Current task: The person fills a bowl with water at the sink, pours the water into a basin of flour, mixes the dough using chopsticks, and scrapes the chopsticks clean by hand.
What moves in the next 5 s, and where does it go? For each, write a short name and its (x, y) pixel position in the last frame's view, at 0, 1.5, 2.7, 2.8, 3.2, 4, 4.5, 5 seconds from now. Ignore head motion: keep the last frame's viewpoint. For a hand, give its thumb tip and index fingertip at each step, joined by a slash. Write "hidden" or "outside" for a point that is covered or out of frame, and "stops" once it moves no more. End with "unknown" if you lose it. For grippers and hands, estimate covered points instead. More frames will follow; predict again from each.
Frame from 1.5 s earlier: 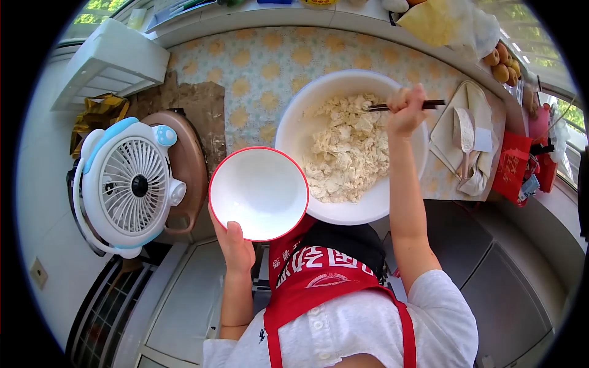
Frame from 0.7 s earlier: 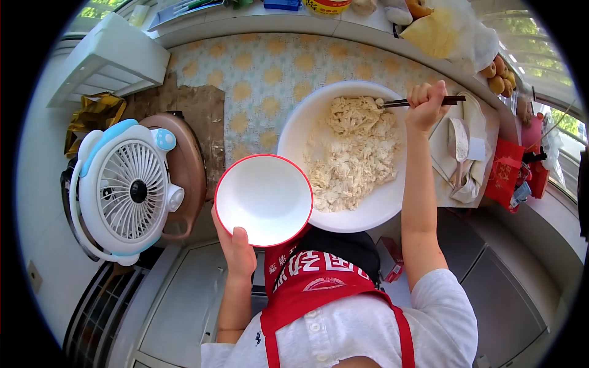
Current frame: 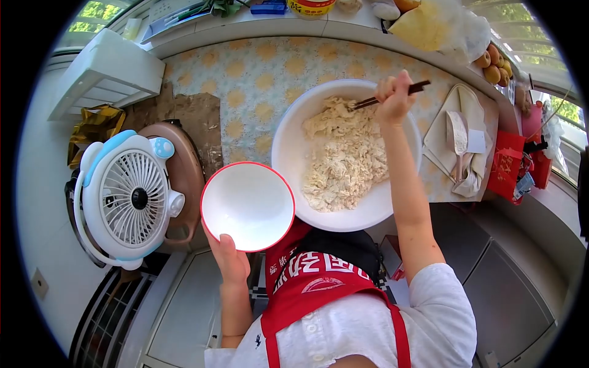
small white bowl with red rim: (248, 207) (244, 217) (284, 215) (287, 214) (299, 219) (294, 233) (291, 241) (285, 246)
pair of dark brown chopsticks: (390, 96) (383, 109) (396, 163) (391, 155) (436, 122) (434, 140) (381, 162) (380, 193)
left hand: (220, 235)/(215, 203) (214, 245)/(210, 215) (255, 245)/(245, 207) (258, 244)/(249, 206) (274, 253)/(263, 217) unknown
right hand: (404, 74)/(395, 93) (397, 93)/(387, 111) (391, 145)/(387, 163) (390, 135)/(384, 154) (441, 103)/(434, 122) (442, 120)/(435, 140) (388, 142)/(387, 161) (373, 184)/(378, 197)

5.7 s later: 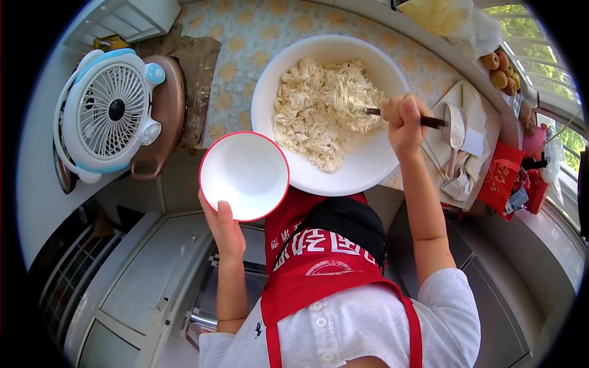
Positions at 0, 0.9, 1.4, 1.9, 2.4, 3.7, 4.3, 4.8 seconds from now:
small white bowl with red rim: (244, 177) (258, 164) (261, 141) (218, 150) (205, 154) (204, 155) (207, 148) (193, 117)
pair of dark brown chopsticks: (405, 117) (412, 93) (419, 107) (335, 121) (334, 85) (333, 79) (272, 145) (272, 136)
left hand: (219, 200)/(210, 177) (241, 182)/(220, 162) (256, 158)/(220, 137) (185, 175)/(191, 152) (169, 181)/(179, 156) (170, 179)/(178, 158) (171, 168)/(181, 149) (154, 131)/(170, 115)
right hand: (405, 98)/(401, 121) (422, 72)/(409, 90) (426, 87)/(414, 109) (330, 99)/(329, 121) (329, 71)/(327, 95) (329, 57)/(324, 82) (264, 137)/(277, 149) (257, 145)/(268, 156)

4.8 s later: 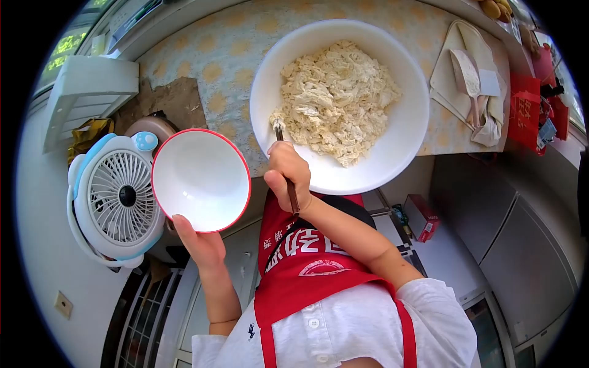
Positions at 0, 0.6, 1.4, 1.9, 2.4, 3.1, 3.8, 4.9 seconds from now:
small white bowl with red rim: (201, 180) (197, 182) (206, 192) (205, 193) (204, 193) (246, 157) (326, 68) (223, 154)
pair of dark brown chopsticks: (286, 169) (320, 204) (378, 189) (339, 69) (371, 157) (424, 113) (413, 167) (378, 43)
left hand: (171, 216)/(178, 185) (164, 218)/(172, 183) (171, 235)/(174, 194) unknown
right hand: (274, 187)/(290, 188) (311, 204)/(320, 210) (371, 173)/(372, 185) (338, 43)/(337, 72) (359, 136)/(360, 157) (433, 91)/(423, 112) (407, 145)/(402, 164) (375, 20)/(375, 47)

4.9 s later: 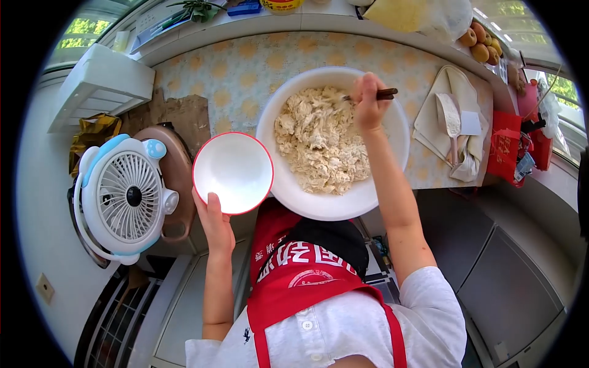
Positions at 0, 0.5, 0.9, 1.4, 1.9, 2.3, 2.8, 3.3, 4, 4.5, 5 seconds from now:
small white bowl with red rim: (233, 174) (245, 172) (242, 176) (226, 184) (250, 178) (241, 185) (251, 178) (259, 183) (237, 211) (255, 224) (272, 235)
pair of dark brown chopsticks: (370, 95) (335, 164) (391, 128) (323, 124) (401, 146) (316, 128) (385, 156) (397, 102) (353, 91) (373, 167) (413, 150)
left hand: (209, 192)/(206, 174) (221, 188)/(215, 170) (217, 193)/(212, 175) (202, 204)/(199, 186) (224, 195)/(219, 177) (218, 205)/(211, 185) (225, 199)/(218, 178) (234, 204)/(227, 182) (216, 235)/(213, 213) unknown
right hand: (370, 75)/(367, 97) (322, 146)/(327, 163) (399, 109)/(391, 129) (317, 106)/(320, 130) (406, 128)/(401, 147) (305, 114)/(312, 134) (390, 139)/(384, 159) (397, 88)/(392, 110) (350, 73)/(349, 97) (368, 152)/(371, 169) (412, 133)/(412, 149)

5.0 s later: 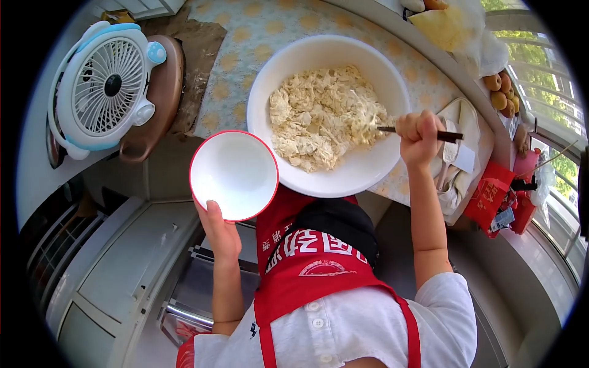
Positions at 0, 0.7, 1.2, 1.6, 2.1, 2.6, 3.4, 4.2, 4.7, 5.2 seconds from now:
small white bowl with red rim: (234, 176) (244, 179) (257, 182) (267, 177) (318, 172) (294, 171) (251, 170) (232, 166) (229, 167) (206, 165)
pair of dark brown chopsticks: (420, 133) (423, 126) (377, 75) (369, 121) (411, 118) (400, 116) (388, 114) (321, 131) (399, 117) (297, 123)
left hand: (204, 200)/(202, 178) (215, 205)/(212, 181) (230, 206)/(225, 182) (245, 198)/(232, 175) (316, 190)/(288, 158) (284, 188)/(255, 160) (234, 192)/(212, 167) (209, 190)/(193, 164) (204, 192)/(194, 165) (181, 190)/(175, 168)
right hand: (425, 113)/(417, 134) (432, 107)/(423, 127) (387, 54)/(379, 77) (375, 98)/(370, 120) (423, 95)/(410, 118) (398, 96)/(390, 115) (395, 93)/(390, 114) (317, 112)/(317, 134) (403, 96)/(398, 119) (282, 108)/(292, 128)

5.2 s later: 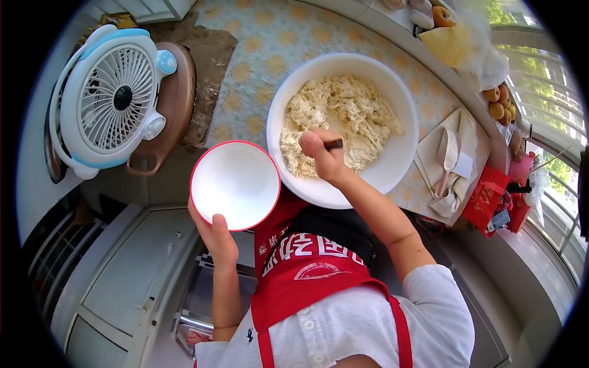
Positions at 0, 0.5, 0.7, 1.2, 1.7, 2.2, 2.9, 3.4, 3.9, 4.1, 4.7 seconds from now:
small white bowl with red rim: (235, 186) (244, 169) (250, 164) (274, 158) (285, 144) (282, 153) (253, 178) (268, 185) (279, 181) (283, 176) (314, 158)
pair of dark brown chopsticks: (324, 145) (401, 130) (381, 169) (426, 147) (405, 138) (414, 137) (353, 98) (418, 170) (354, 158) (373, 114) (443, 142)
left hand: (214, 214)/(199, 188) (219, 194)/(207, 168) (226, 187)/(212, 160) (250, 174)/(234, 146) (261, 160)/(242, 130) (258, 168)/(240, 141) (233, 201)/(216, 178) (248, 209)/(231, 183) (262, 201)/(239, 176) (268, 195)/(246, 172) (316, 179)/(280, 149)
right hand: (311, 131)/(318, 149) (407, 110)/(400, 131) (388, 152)/(383, 171) (432, 132)/(420, 147) (409, 121)/(397, 140) (423, 121)/(413, 139) (362, 77)/(352, 99) (424, 154)/(415, 170) (340, 146)/(345, 161) (371, 96)/(367, 115) (445, 123)/(432, 135)

